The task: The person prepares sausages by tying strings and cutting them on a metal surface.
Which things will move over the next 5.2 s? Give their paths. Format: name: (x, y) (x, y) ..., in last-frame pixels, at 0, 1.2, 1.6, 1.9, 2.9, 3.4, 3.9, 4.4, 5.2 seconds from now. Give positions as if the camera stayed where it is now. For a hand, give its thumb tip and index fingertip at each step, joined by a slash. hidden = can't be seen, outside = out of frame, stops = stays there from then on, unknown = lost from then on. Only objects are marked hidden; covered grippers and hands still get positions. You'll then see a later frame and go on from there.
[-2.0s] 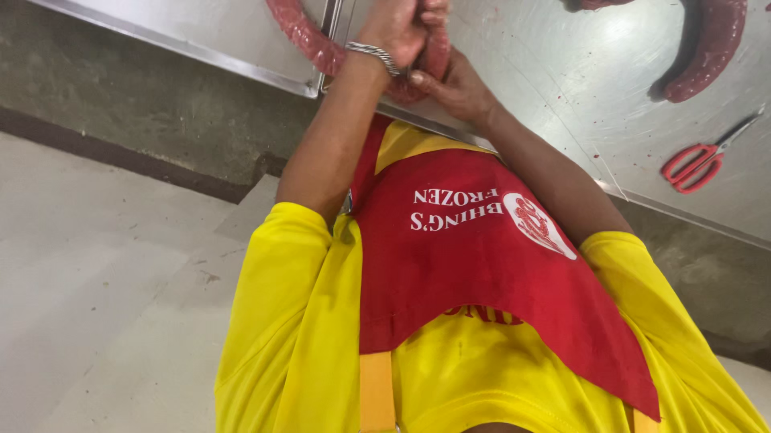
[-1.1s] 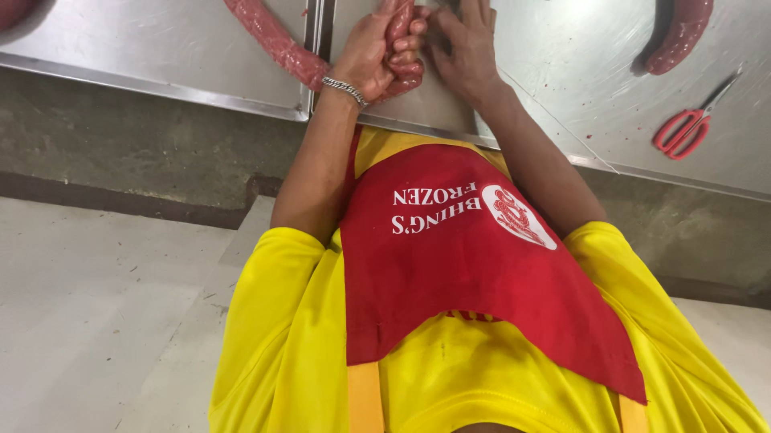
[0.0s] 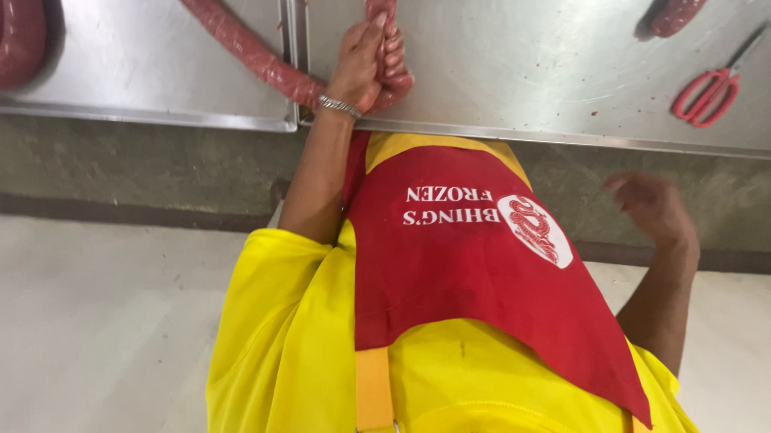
single length of raw sausage: (283, 78) (275, 48) (283, 68) (272, 71) (238, 60) (262, 36) (240, 55) (245, 60) (247, 36)
thin tying string: hidden (614, 95) (399, 80) (452, 83) (485, 91) (608, 116) (454, 71) (452, 98) (540, 184)
left hand: (382, 18)/(386, 41) (374, 37)/(378, 44) (380, 38)/(385, 48) (367, 34)/(371, 43) (358, 34)/(371, 55) (366, 30)/(378, 46) (369, 18)/(378, 23) (378, 39)/(379, 27) (375, 19)/(372, 12)
right hand: (647, 175)/(641, 175) (425, 49)/outside (433, 115)/(385, 100) (594, 132)/(584, 126) (604, 82)/(667, 38) (413, 68)/(371, 4) (574, 131)/(611, 103) (574, 107)/(604, 94) (607, 216)/(598, 217)

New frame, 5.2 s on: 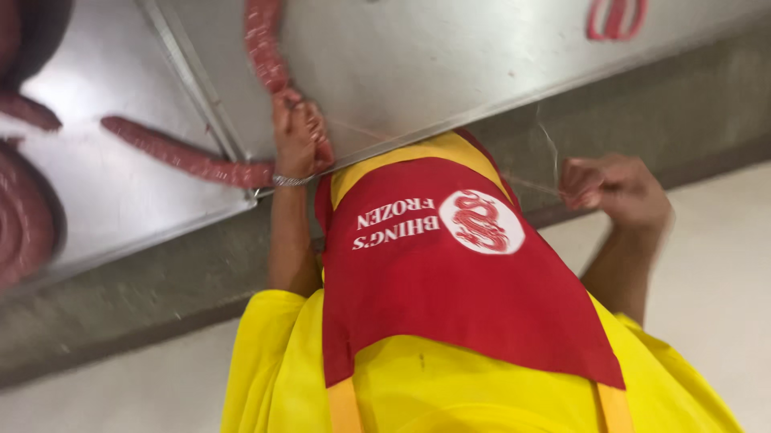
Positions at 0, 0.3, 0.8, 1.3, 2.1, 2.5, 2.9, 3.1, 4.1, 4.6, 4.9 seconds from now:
red-handled scissors: (618, 10) (618, 10) (608, 21) (410, 125) (335, 126) (431, 106) (484, 78) stops
single length of raw sausage: (214, 170) (220, 160) (230, 172) (245, 176) (253, 169) (241, 168) (228, 170) (235, 167) (248, 183) (264, 176) (264, 172)
chain of linked sausages: (263, 42) (263, 42) (263, 42) (263, 42) (263, 42) (263, 42) (263, 42) outside outside hidden hidden
thin tying string: (512, 179) (598, 110) hidden hidden hidden hidden hidden hidden hidden (372, 165) (371, 164)
left hand: (309, 107)/(305, 104) (311, 100)/(309, 94) (309, 117)/(310, 109) (314, 119)/(325, 119) (309, 123)/(318, 127) (307, 125)/(296, 102) (341, 118)/(346, 117) (352, 118)/(356, 116) (330, 139)/(331, 139) (339, 138)/(339, 140) (336, 138)/(337, 136)
right hand: (579, 189)/(575, 190) (575, 130)/(571, 134) (604, 56)/(620, 50) (438, 136)/(432, 128) (362, 149)/(374, 130) (448, 129)/(453, 115) (436, 21)/(441, 17) (394, 6)/outside outside unknown

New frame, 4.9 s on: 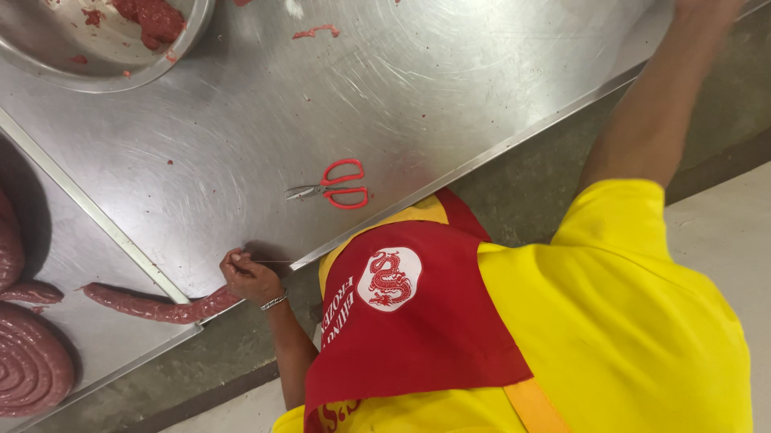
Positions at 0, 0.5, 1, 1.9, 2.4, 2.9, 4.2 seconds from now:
red-handled scissors: (330, 186) (300, 181) (290, 205) (208, 285) stops
single length of raw sausage: (169, 312) (184, 293) (194, 305) (188, 326) (188, 318) (188, 310) (178, 324)
thin tying string: (277, 261) hidden hidden (212, 287) (243, 282) (269, 298) (223, 298)
left hand: (232, 255)/(237, 251) (232, 252)/(238, 244) (206, 291)/(211, 281) (238, 296)/(237, 274) (238, 291)/(238, 274) (241, 274)/(253, 261) (235, 292)/(184, 274)

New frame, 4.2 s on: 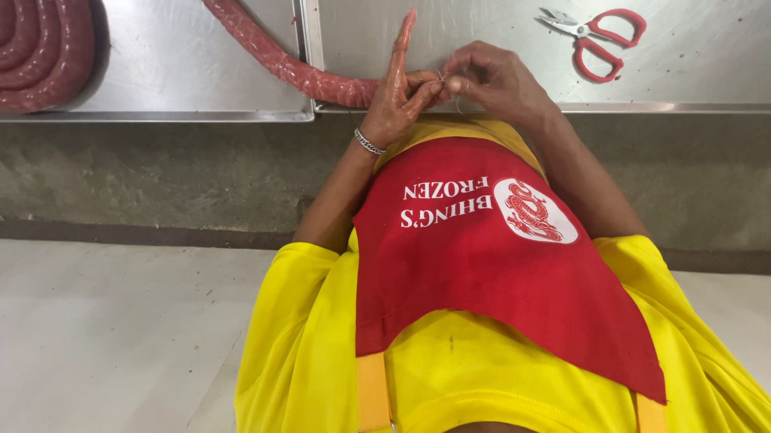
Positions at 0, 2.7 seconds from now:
red-handled scissors: (590, 35) (482, 40)
single length of raw sausage: (308, 79) (239, 56)
thin tying string: (451, 84) outside
left hand: (444, 89)/(413, 18) outside
right hand: (452, 79)/(454, 71) (493, 55)/(519, 47)

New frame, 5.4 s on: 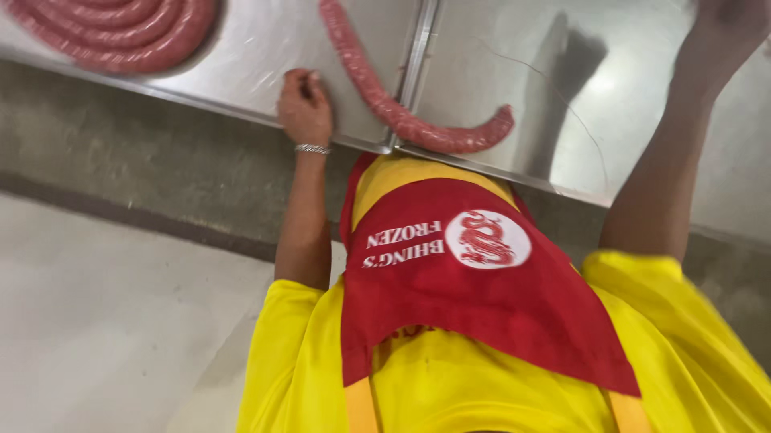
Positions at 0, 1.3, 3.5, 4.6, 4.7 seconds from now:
single length of raw sausage: (398, 118) (353, 128) (349, 189) (321, 260) (334, 247)
left hand: (317, 70)/(310, 72) (348, 86)/(319, 79) (335, 65)/(346, 60) (370, 119)/(376, 136) (371, 112)/(376, 131)
right hand: (679, 24)/(685, 29) (347, 61)/(332, 49) unknown

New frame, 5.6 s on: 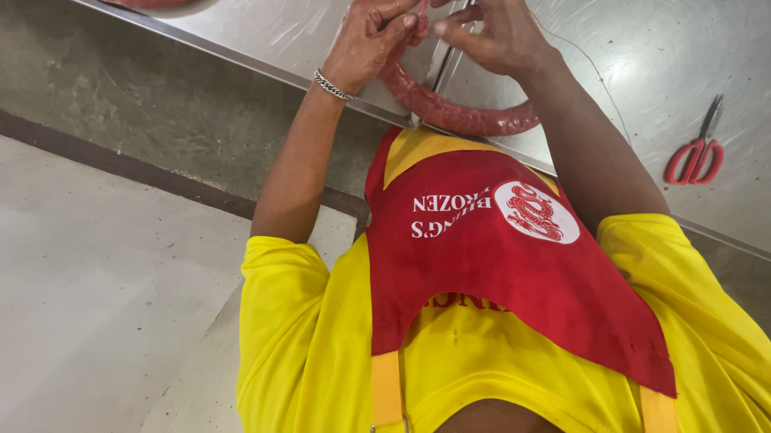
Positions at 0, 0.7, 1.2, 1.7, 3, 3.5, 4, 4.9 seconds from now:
single length of raw sausage: (434, 109) (444, 115) (446, 112) (462, 118) (476, 87) (486, 82) (541, 67) (503, 78)
small scrap of sausage casing: (423, 10) (434, 25) (441, 35) hidden hidden hidden hidden hidden
left hand: (416, 19)/(425, 14) (411, 44)/(414, 39) (406, 45)/(410, 55) (394, 13)/(406, 27) outside outside/(377, 4) (478, 1)/(492, 5) outside/(461, 1)
right hand: (442, 29)/(436, 5) (422, 49)/(425, 37) (481, 40)/(478, 30) (581, 60)/(604, 27) (497, 92)/(509, 87) (522, 77)/(532, 72) (600, 58)/(603, 52) (513, 84)/(528, 75)

